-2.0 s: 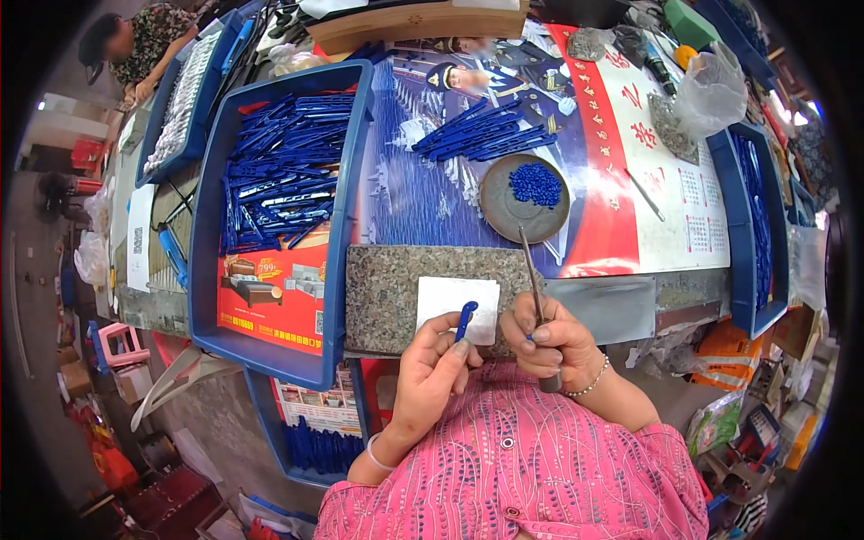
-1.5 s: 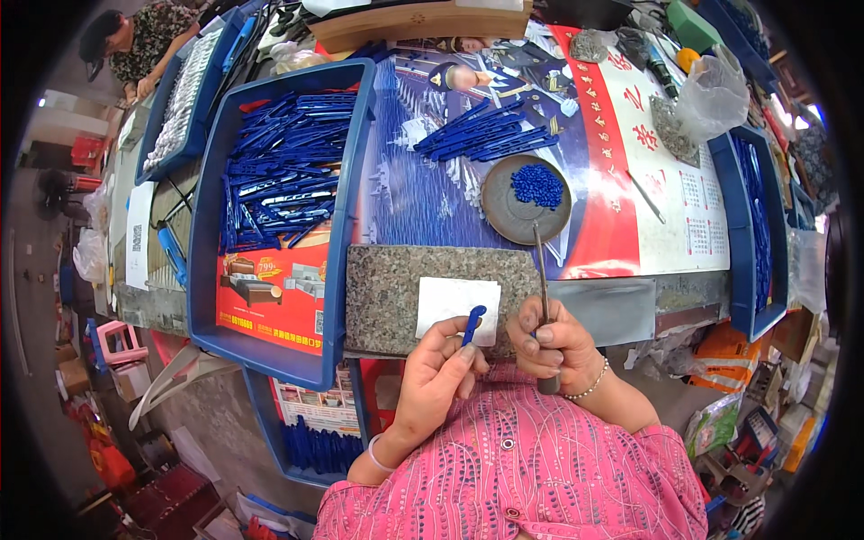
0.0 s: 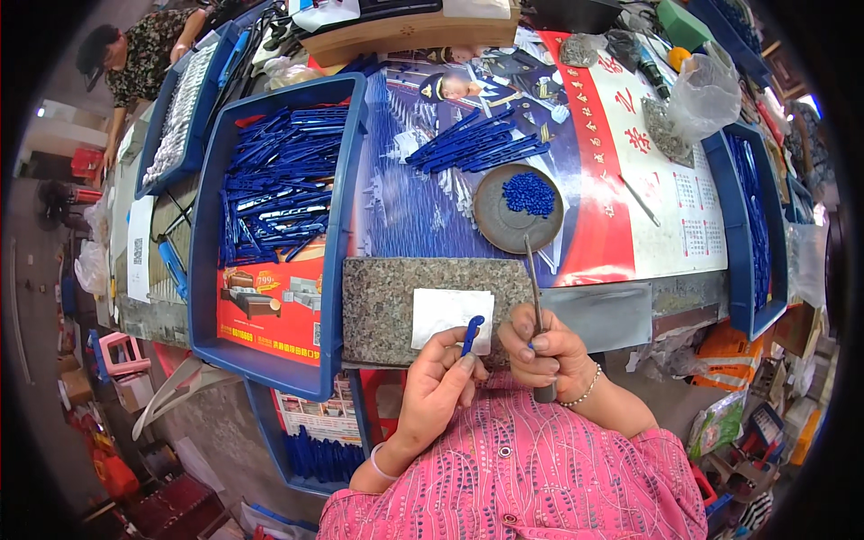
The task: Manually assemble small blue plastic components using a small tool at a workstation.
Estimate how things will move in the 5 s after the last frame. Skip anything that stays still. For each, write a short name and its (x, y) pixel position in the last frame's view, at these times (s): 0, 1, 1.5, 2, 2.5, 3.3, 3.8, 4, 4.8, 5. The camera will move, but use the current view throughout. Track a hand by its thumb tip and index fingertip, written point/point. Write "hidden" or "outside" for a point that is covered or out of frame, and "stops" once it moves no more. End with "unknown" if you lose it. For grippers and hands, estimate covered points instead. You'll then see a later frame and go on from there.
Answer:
small hammer with thin handle: (539, 321) (543, 320) (543, 322) (525, 335) (517, 346) (511, 330) (532, 321) (532, 322) (495, 313) (500, 311)
blue plastic stick with hooked end: hidden hidden (468, 348) (476, 353) (480, 358) (484, 369) (481, 368) (485, 375) (465, 387) (462, 384)
right hand: (541, 341)/(528, 334) (548, 335)/(533, 334) (538, 345)/(528, 339) (493, 359)/(497, 344) (493, 361)/(504, 343) (500, 364)/(507, 356) (507, 340)/(504, 335) (502, 345)/(502, 339) (476, 344)/(477, 339) (477, 342)/(476, 337)

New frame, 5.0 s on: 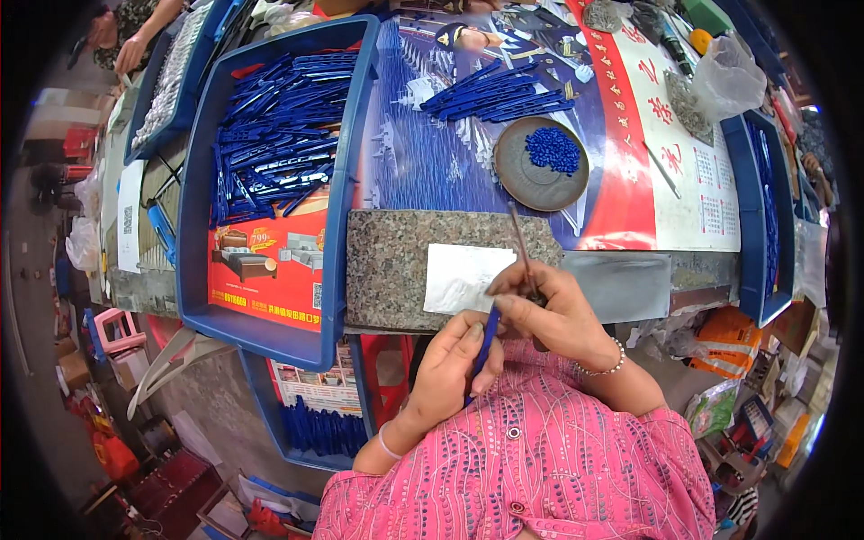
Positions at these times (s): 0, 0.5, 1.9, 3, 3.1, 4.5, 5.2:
small hammer with thin handle: (527, 271) (525, 304) (516, 278) (549, 270) (549, 269) (567, 318) (536, 301)
blue plastic stick with hooked end: (482, 352) (491, 329) (478, 367) (467, 353) (467, 353) (467, 342) (491, 377)
left hand: (475, 327)/(497, 330) (485, 336)/(487, 318) (479, 331)/(494, 345) (487, 338)/(507, 341) (487, 338)/(507, 342) (491, 340)/(510, 342) (486, 344)/(509, 350)
right hand: (501, 305)/(498, 300) (508, 334)/(514, 322) (491, 316)/(494, 311) (533, 262)/(516, 279) (531, 262)/(515, 280) (565, 304)/(543, 294) (506, 329)/(497, 329)

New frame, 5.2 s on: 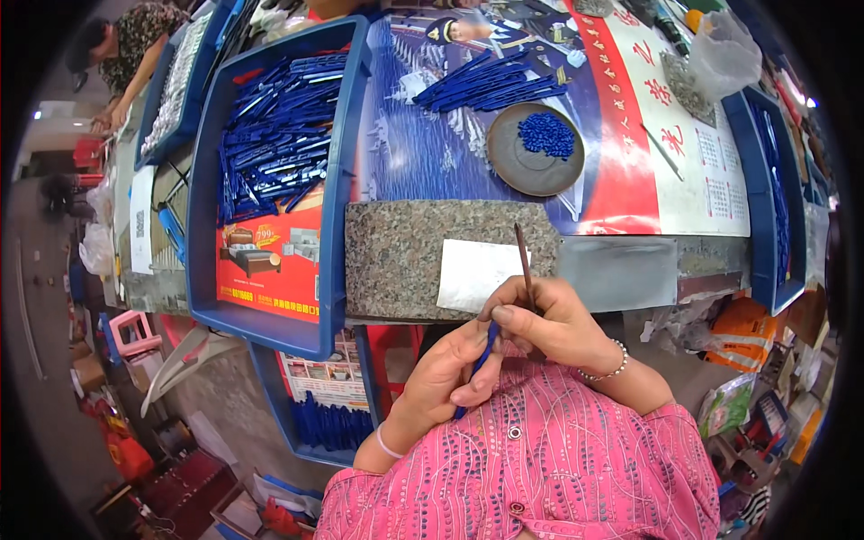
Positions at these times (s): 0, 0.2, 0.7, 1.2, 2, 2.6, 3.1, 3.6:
small hammer with thin handle: (528, 286) (572, 286) (606, 282) (578, 282) (421, 377) (413, 397) (422, 396) (435, 390)
blue plastic stick with hooked end: (479, 363) (503, 347) (557, 326) (515, 371) (332, 414) (309, 410) (307, 414) (265, 434)
left hand: (479, 332)/(504, 338) (516, 342)/(507, 325) (539, 336)/(538, 329) (513, 333)/(525, 346) (317, 404)/(333, 390) (311, 407)/(304, 407) (319, 408)/(321, 400) (323, 441)/(358, 453)
right hand: (498, 315)/(490, 316) (532, 315)/(527, 306) (574, 305)/(565, 298) (547, 311)/(537, 311) (411, 401)/(404, 381) (416, 418)/(417, 403) (432, 413)/(429, 400) (425, 416)/(419, 407)

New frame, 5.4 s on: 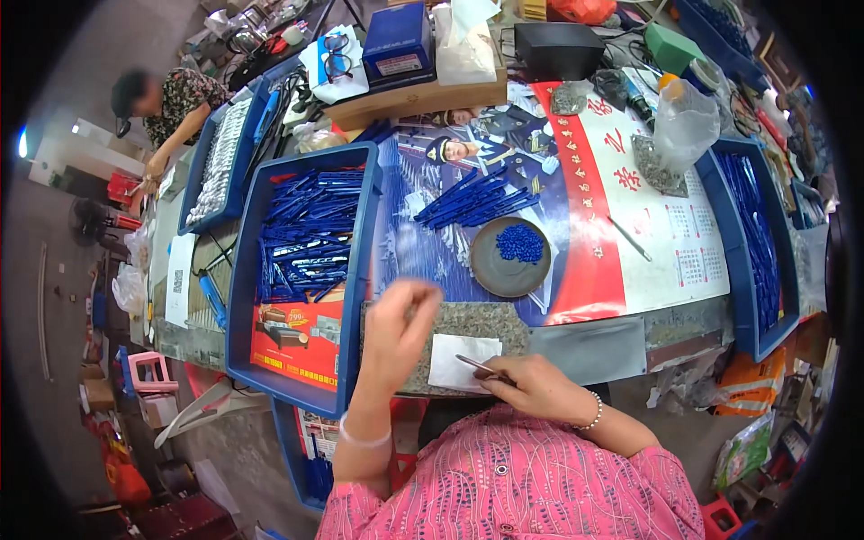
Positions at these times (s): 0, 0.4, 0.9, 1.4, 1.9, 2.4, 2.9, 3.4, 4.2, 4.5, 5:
small hammer with thin handle: (489, 370) (539, 379) (528, 387) (539, 356) (548, 346) (585, 304) (540, 251) (525, 252) (543, 336) (542, 339) (540, 342)
blue plastic stick with hooked end: hidden hidden (412, 159) (494, 407) (493, 399) (475, 388) (457, 389) (459, 388) (475, 388) stops
left hand: (433, 301)/(434, 297) (454, 172)/(452, 167) (416, 167)/(413, 148) (492, 386)/(487, 333) (494, 386)/(509, 374) (476, 383)/(490, 374) (458, 387)/(469, 377) (462, 384)/(469, 372) (476, 387)/(487, 374) unknown
right hand: (492, 385)/(485, 377) (525, 394)/(523, 385) (513, 400)/(507, 388) (507, 374)/(501, 357) (516, 352)/(521, 355) (553, 308)/(551, 304) (544, 269)/(548, 263) (540, 266)/(543, 259) (545, 353)/(535, 348) stops

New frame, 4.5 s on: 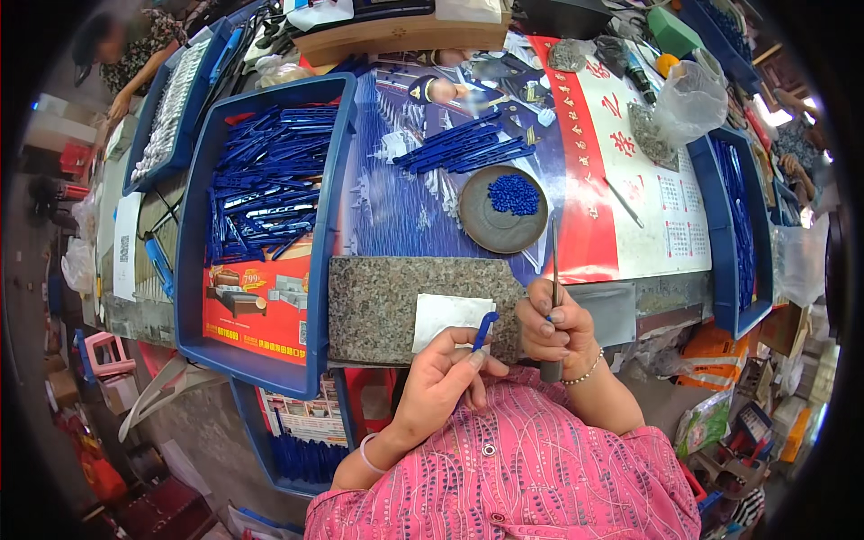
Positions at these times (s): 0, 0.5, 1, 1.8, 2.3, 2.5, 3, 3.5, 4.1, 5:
small hammer with thin handle: (555, 300) (552, 303) (557, 308) (558, 306) (563, 305) (559, 305) (543, 322) (525, 345) (545, 320) (509, 313)
blue plastic stick with hooked end: (473, 355) (473, 357) (473, 358) (467, 359) (469, 359) (470, 359) (470, 347) (474, 351) (487, 363) (456, 364)
right hand: (559, 315)/(549, 309) (558, 310)/(546, 302) (567, 328)/(556, 309) (569, 321)/(549, 301) (571, 320)/(551, 301) (567, 323)/(550, 303) (507, 343)/(512, 327) (496, 345)/(501, 323) (513, 334)/(509, 303) (487, 328)/(485, 323)

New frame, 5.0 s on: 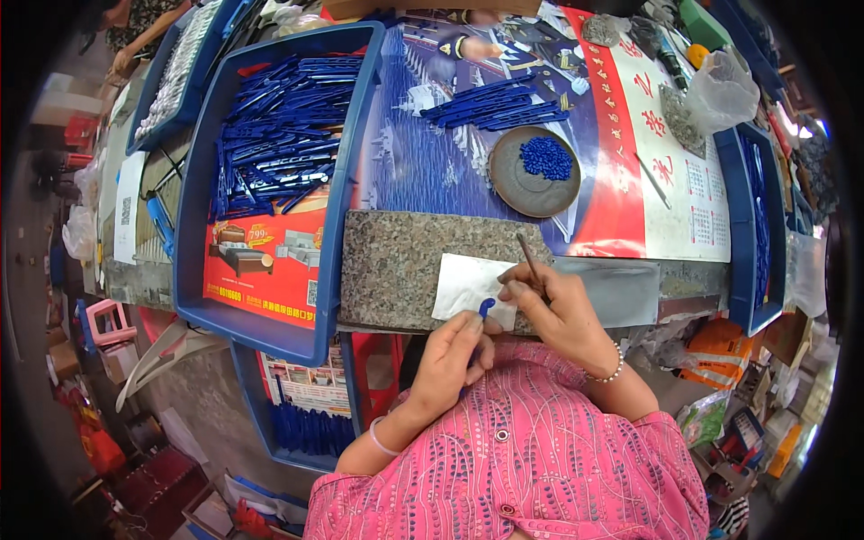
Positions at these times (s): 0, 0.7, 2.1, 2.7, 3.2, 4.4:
small hammer with thin handle: (537, 281) (556, 340) (525, 341) (562, 328) (542, 306) (524, 306)
blue plastic stick with hooked end: (477, 333) (484, 339) (483, 343) (483, 342) (486, 366) (493, 359)
left hand: (480, 327)/(497, 332) (489, 340)/(506, 344) (495, 343)/(503, 360) (488, 341)/(501, 351) (480, 347)/(509, 350) (490, 333)/(509, 332)
right hand: (513, 295)/(511, 291) (542, 338)/(520, 324) (493, 337)/(487, 324) (535, 317)/(519, 302) (511, 322)/(498, 322) (510, 346)/(499, 329)

